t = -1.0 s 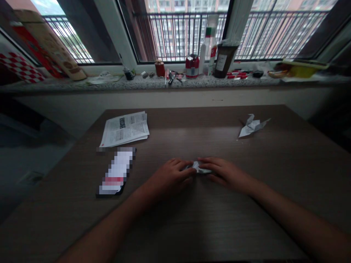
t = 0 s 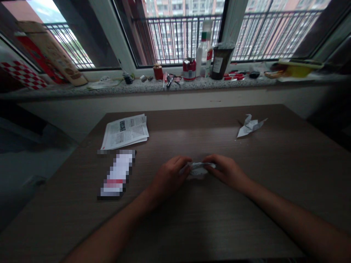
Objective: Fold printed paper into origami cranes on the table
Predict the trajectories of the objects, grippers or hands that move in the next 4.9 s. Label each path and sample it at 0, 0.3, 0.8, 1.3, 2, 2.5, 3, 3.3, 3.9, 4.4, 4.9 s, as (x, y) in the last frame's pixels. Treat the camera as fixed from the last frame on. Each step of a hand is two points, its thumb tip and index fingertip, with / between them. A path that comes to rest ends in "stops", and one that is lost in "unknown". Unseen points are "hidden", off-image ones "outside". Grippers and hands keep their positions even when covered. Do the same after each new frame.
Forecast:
left hand: (189, 168)/(191, 163) (190, 173)/(194, 169) (190, 181)/(196, 174) (196, 186)/(204, 171) (193, 171)/(192, 161) (193, 170)/(192, 161) (193, 171)/(193, 160) (193, 171)/(195, 157) (193, 171)/(197, 159) (194, 171)/(196, 163) (194, 171)/(196, 169)
right hand: (207, 167)/(204, 164) (205, 166)/(201, 162) (206, 164)/(202, 159) (203, 169)/(200, 165) (202, 170)/(198, 158) (202, 170)/(199, 158) (202, 171)/(204, 164) (202, 171)/(203, 164) (202, 171)/(202, 165) (202, 170)/(202, 164) (204, 168)/(202, 168)

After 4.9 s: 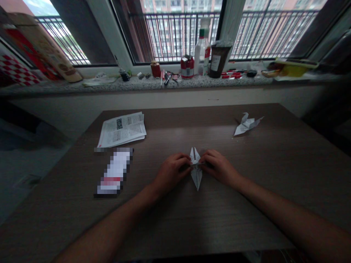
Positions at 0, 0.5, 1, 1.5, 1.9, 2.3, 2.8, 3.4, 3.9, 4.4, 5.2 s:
folded paper crane: (196, 168) (196, 169) (196, 169) (196, 169) (195, 168) (193, 166) (193, 167) (191, 160) (191, 161) (194, 161) (194, 161)
left hand: (191, 169)/(193, 167) (190, 168)/(193, 166) (190, 172)/(193, 168) (189, 175)/(195, 169) (199, 194)/(196, 168) (184, 172)/(191, 168) (186, 178)/(192, 171) (191, 185)/(195, 166) (190, 183)/(196, 166) (191, 181)/(196, 167) (189, 165)/(189, 163)
right hand: (201, 166)/(199, 166) (202, 167)/(200, 167) (201, 172)/(198, 169) (203, 174)/(197, 172) (205, 177)/(196, 170) (205, 179)/(194, 168) (205, 180)/(194, 171) (206, 180)/(194, 165) (205, 177)/(194, 166) (205, 169)/(196, 161) (203, 164)/(201, 154)

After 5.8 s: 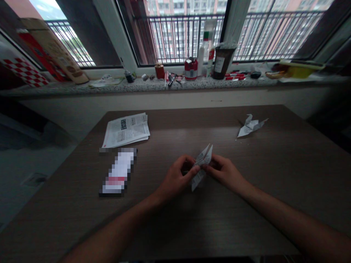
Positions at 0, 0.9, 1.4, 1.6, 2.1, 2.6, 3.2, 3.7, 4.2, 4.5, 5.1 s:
folded paper crane: (202, 166) (211, 183) (212, 184) (213, 184) (215, 182) (214, 183) (214, 183) (210, 177) (205, 168) stops
left hand: (199, 167)/(196, 166) (196, 165)/(194, 158) (194, 166)/(195, 166) (196, 168)/(196, 168) (200, 170)/(199, 170) (200, 169)/(196, 168) (202, 172)/(199, 168) (198, 165)/(196, 166) (194, 162)/(195, 165) (198, 166)/(197, 167) (198, 168)/(199, 168)
right hand: (202, 167)/(200, 164) (201, 174)/(196, 171) (200, 171)/(198, 171) (200, 170)/(199, 169) (201, 168)/(200, 166) (201, 168)/(200, 168) (202, 166)/(203, 170) (201, 168)/(202, 167) (202, 171)/(200, 170) (203, 172)/(202, 172) (201, 172)/(200, 173)

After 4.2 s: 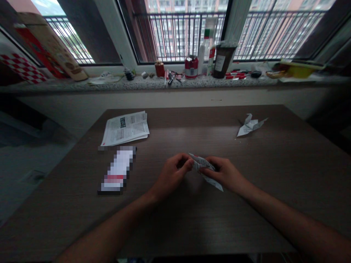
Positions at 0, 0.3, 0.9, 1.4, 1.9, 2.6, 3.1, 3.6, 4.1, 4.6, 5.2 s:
folded paper crane: (204, 167) (204, 168) (204, 168) (203, 167) (196, 157) (196, 161) (198, 161) (198, 160) (202, 169) (205, 171) (234, 130)
left hand: (193, 161)/(194, 164) (197, 165)/(196, 165) (197, 167)/(198, 167) (194, 163)/(197, 167) (187, 155)/(189, 156) (193, 163)/(197, 158) (191, 159)/(190, 164) (188, 157)/(185, 163) (190, 164)/(187, 169) (187, 157)/(188, 154) (184, 159)/(185, 157)
right hand: (201, 170)/(199, 169) (202, 171)/(201, 171) (200, 171)/(199, 172) (201, 170)/(200, 171) (207, 160)/(208, 158) (208, 160)/(207, 163) (209, 158)/(210, 163) (212, 156)/(213, 160) (215, 158)/(209, 150) (214, 166)/(210, 164) (240, 130)/(240, 134)

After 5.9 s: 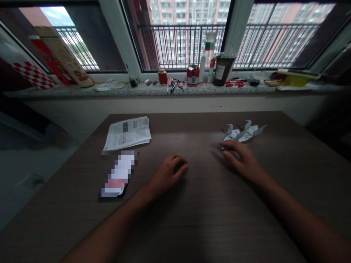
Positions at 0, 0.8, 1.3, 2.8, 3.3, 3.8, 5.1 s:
printed paper sheet: (128, 133) (128, 133) (130, 131) (129, 129) (179, 150) (196, 167) (193, 162)
left hand: (187, 166)/(188, 165) (156, 143)/(158, 141) (139, 143)/(137, 137) (139, 137)/(139, 138) (177, 169)/(180, 167) (188, 195)/(192, 186) (192, 203)/(198, 174)
right hand: (225, 153)/(220, 145) (209, 178)/(200, 168) (210, 178)/(201, 168) (209, 177)/(200, 168) (218, 162)/(211, 151) (206, 177)/(197, 164) (213, 186)/(203, 171)

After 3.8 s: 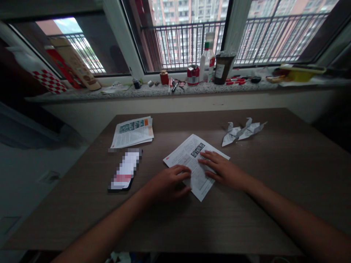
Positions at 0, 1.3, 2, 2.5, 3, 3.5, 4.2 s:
printed paper sheet: (196, 164) (193, 159) (194, 158) (193, 155) (196, 159) (197, 159) (196, 163)
left hand: (189, 190)/(193, 182) (193, 197)/(199, 170) (190, 196)/(198, 171) (183, 171)/(192, 167) (182, 161)/(184, 158) (182, 163)/(180, 148) (182, 163)/(179, 153)
right hand: (207, 173)/(198, 161) (213, 181)/(204, 167) (214, 177)/(205, 170) (219, 170)/(213, 160) (215, 157)/(214, 154) (213, 157)/(213, 150) (214, 163)/(207, 153)

